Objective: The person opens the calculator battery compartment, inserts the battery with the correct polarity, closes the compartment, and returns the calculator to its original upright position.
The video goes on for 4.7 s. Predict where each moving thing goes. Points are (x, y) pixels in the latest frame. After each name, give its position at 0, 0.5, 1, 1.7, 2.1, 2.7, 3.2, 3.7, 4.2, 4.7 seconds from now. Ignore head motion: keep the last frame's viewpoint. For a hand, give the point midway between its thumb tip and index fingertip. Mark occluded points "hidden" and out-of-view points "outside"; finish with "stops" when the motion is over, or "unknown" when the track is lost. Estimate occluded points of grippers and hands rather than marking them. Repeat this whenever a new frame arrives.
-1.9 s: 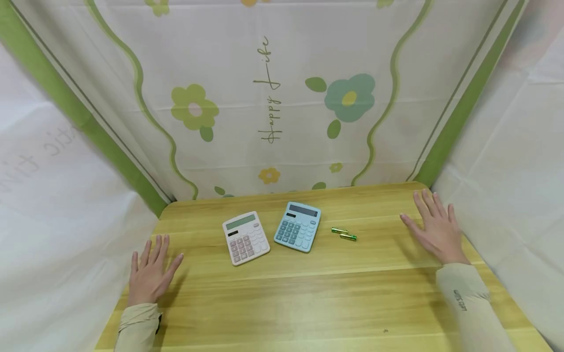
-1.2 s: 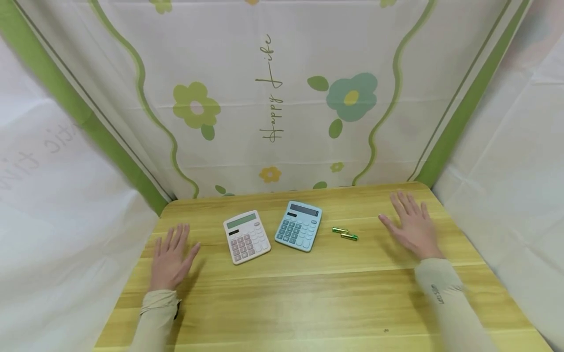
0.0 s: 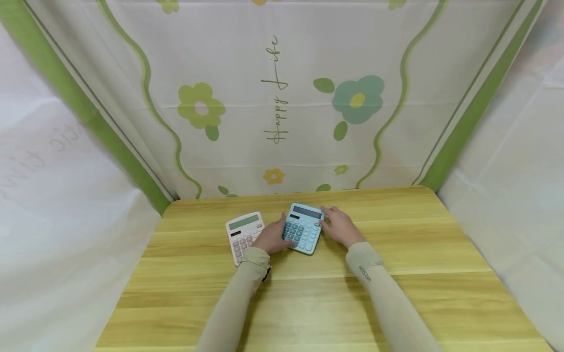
light blue calculator: (302, 229) (304, 230) (303, 224) (305, 223) (305, 222) (311, 220) (308, 228) stops
left hand: (290, 229) (290, 228) (290, 221) (298, 217) (300, 218) (313, 228) (313, 240) (304, 235) (299, 237) (299, 238)
right hand: (321, 215) (319, 218) (319, 216) (318, 213) (316, 208) (319, 203) (322, 211) (320, 217) (316, 222) (316, 224)

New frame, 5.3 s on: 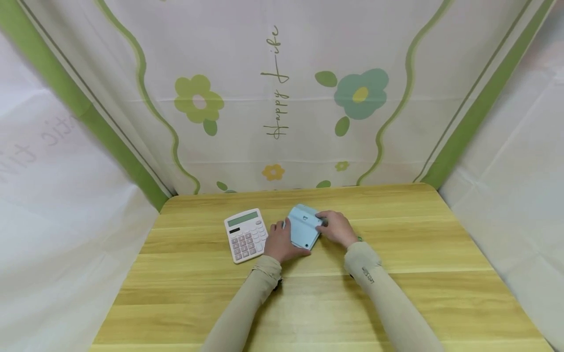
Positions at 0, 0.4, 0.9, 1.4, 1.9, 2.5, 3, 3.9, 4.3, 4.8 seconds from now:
right hand: (317, 223) (313, 222) (307, 219) (306, 221) (307, 219) (308, 221) (307, 216) (303, 214) (303, 212) (311, 210)

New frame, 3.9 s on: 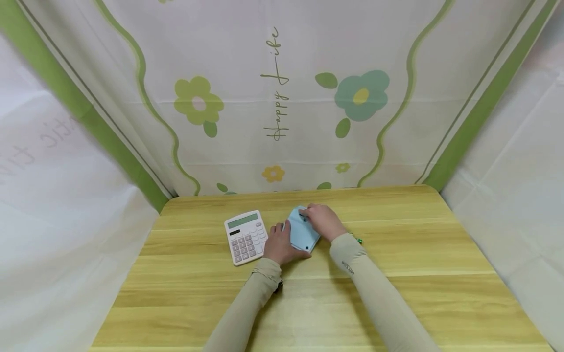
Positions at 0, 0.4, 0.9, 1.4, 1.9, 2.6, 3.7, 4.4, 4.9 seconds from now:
light blue battery cover: (304, 211) (304, 209) (314, 210) (332, 209) (348, 216) (352, 219) hidden hidden hidden
right hand: (303, 216) (303, 214) (312, 212) (329, 210) (347, 215) (355, 219) (346, 221) (338, 234) (338, 233)

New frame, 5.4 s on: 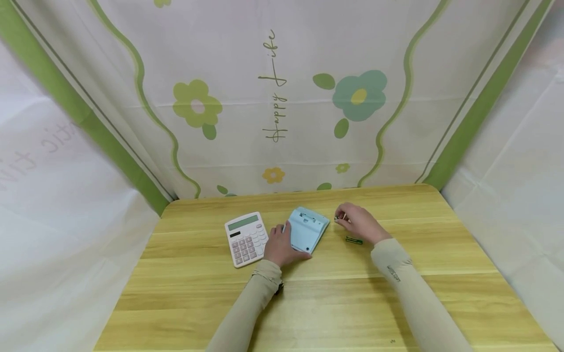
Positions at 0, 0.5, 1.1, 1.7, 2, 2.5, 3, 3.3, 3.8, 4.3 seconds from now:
green and gold battery: (339, 217) (338, 211) (341, 207) (341, 211) (340, 209) (340, 208) (339, 208) (341, 208) (340, 205) (332, 202)
right hand: (337, 222) (336, 214) (339, 210) (341, 209) (339, 211) (338, 209) (338, 212) (339, 213) (337, 209) (326, 205)

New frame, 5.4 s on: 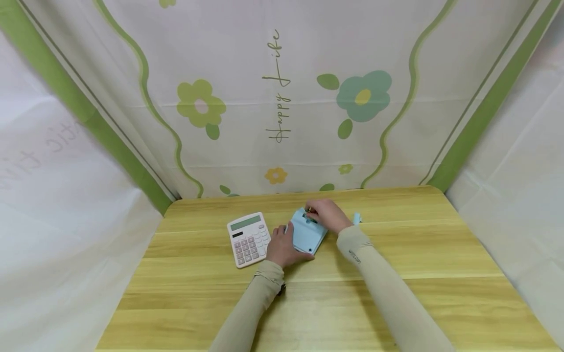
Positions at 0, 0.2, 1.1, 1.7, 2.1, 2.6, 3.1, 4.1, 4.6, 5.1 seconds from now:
right hand: (306, 216) (305, 216) (304, 219) (304, 218) (304, 218) (304, 219) (305, 220) (312, 226) (330, 216) (356, 222)

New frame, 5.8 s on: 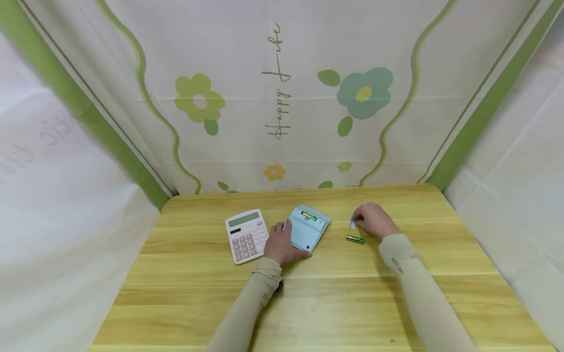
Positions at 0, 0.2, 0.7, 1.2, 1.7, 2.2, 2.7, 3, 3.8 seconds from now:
light blue battery cover: (353, 222) (352, 221) (348, 216) (345, 206) (337, 204) (336, 204) (335, 208) (330, 208) (314, 213)
right hand: (355, 223) (354, 221) (350, 215) (349, 207) (339, 208) (337, 209) (335, 213) (328, 212) (308, 215)

